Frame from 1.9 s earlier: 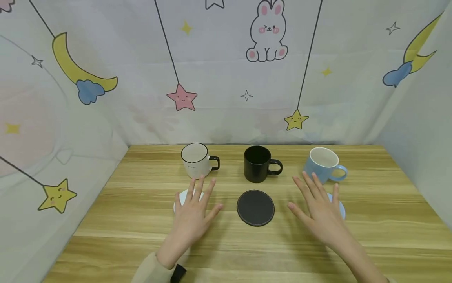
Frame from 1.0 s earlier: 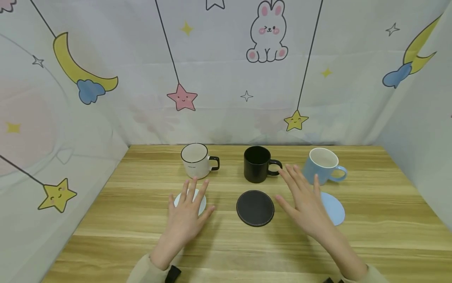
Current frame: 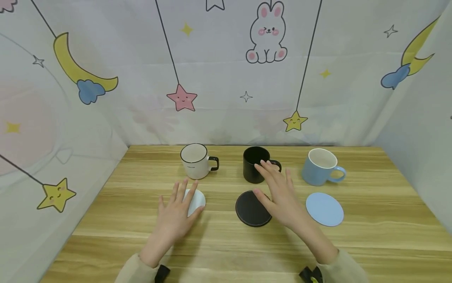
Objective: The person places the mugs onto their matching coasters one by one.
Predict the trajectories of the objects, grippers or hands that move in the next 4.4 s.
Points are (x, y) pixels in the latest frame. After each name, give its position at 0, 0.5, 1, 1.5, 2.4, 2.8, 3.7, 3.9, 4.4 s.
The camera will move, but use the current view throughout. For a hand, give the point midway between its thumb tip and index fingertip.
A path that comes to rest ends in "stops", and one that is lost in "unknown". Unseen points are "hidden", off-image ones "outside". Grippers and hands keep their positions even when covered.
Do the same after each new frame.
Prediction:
right hand: (250, 177) (242, 171) (234, 168) (226, 164) (213, 164) (211, 163) (206, 160) (206, 159) (203, 156)

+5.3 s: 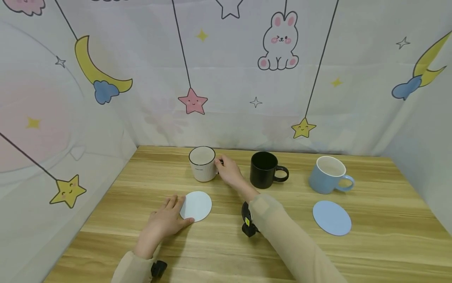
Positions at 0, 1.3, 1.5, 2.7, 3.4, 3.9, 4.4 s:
white mug with black rim and handle: (203, 164) (203, 164) (203, 165) (203, 166) (202, 167) (200, 171) (198, 177)
right hand: (212, 160) (212, 163) (213, 163) (213, 164) (214, 166) (213, 168) (211, 174)

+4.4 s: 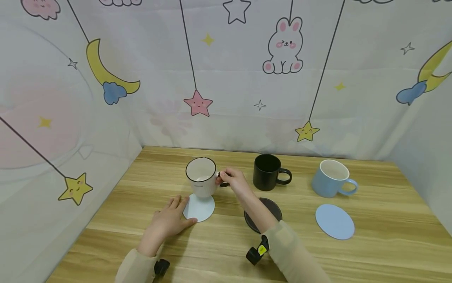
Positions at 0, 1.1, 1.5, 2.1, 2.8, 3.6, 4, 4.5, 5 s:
white mug with black rim and handle: (202, 178) (197, 190) (196, 193) (196, 194) stops
right hand: (215, 175) (210, 186) (211, 189) (211, 190) (210, 192) (210, 192) (211, 191) (215, 188) (222, 183)

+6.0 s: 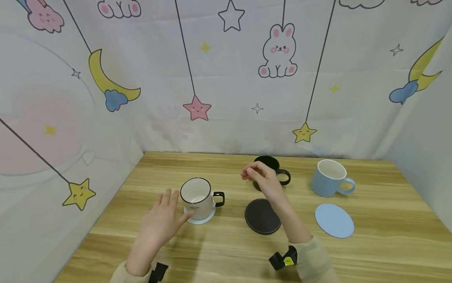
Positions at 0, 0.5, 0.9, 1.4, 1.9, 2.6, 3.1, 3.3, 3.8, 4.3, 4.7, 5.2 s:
left hand: (184, 200) (192, 198) (205, 196) (222, 195) (232, 197) (243, 202) (249, 206) unknown
right hand: (240, 169) (258, 168) (264, 169) (270, 168) (282, 166) (283, 165) (282, 168) (280, 169) (277, 167) (275, 170) stops

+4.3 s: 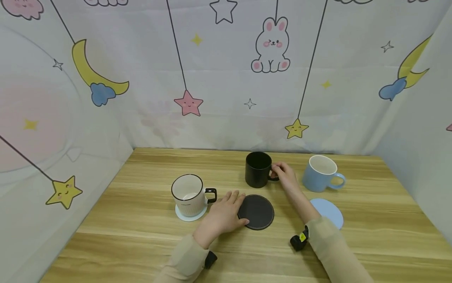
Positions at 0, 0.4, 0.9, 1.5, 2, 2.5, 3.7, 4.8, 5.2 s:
black mug: (258, 170) (258, 170) (258, 170) (258, 170) (258, 170) (258, 171) (260, 174) (264, 182) (265, 186)
right hand: (267, 166) (267, 167) (268, 168) (269, 168) (269, 169) (270, 170) (274, 172) (279, 179) (282, 182)

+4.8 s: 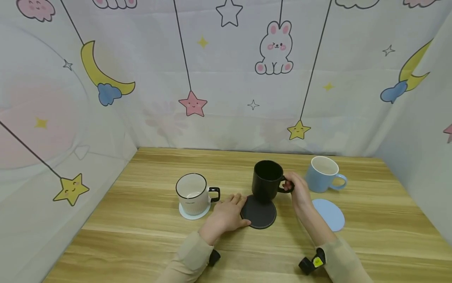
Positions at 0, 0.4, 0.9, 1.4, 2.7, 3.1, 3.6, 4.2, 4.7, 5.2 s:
black mug: (267, 182) (268, 185) (268, 189) (266, 194) (261, 200) stops
right hand: (282, 178) (284, 182) (286, 187) (284, 189) (277, 195) (276, 194) (273, 195) (273, 191) (278, 188) (291, 184)

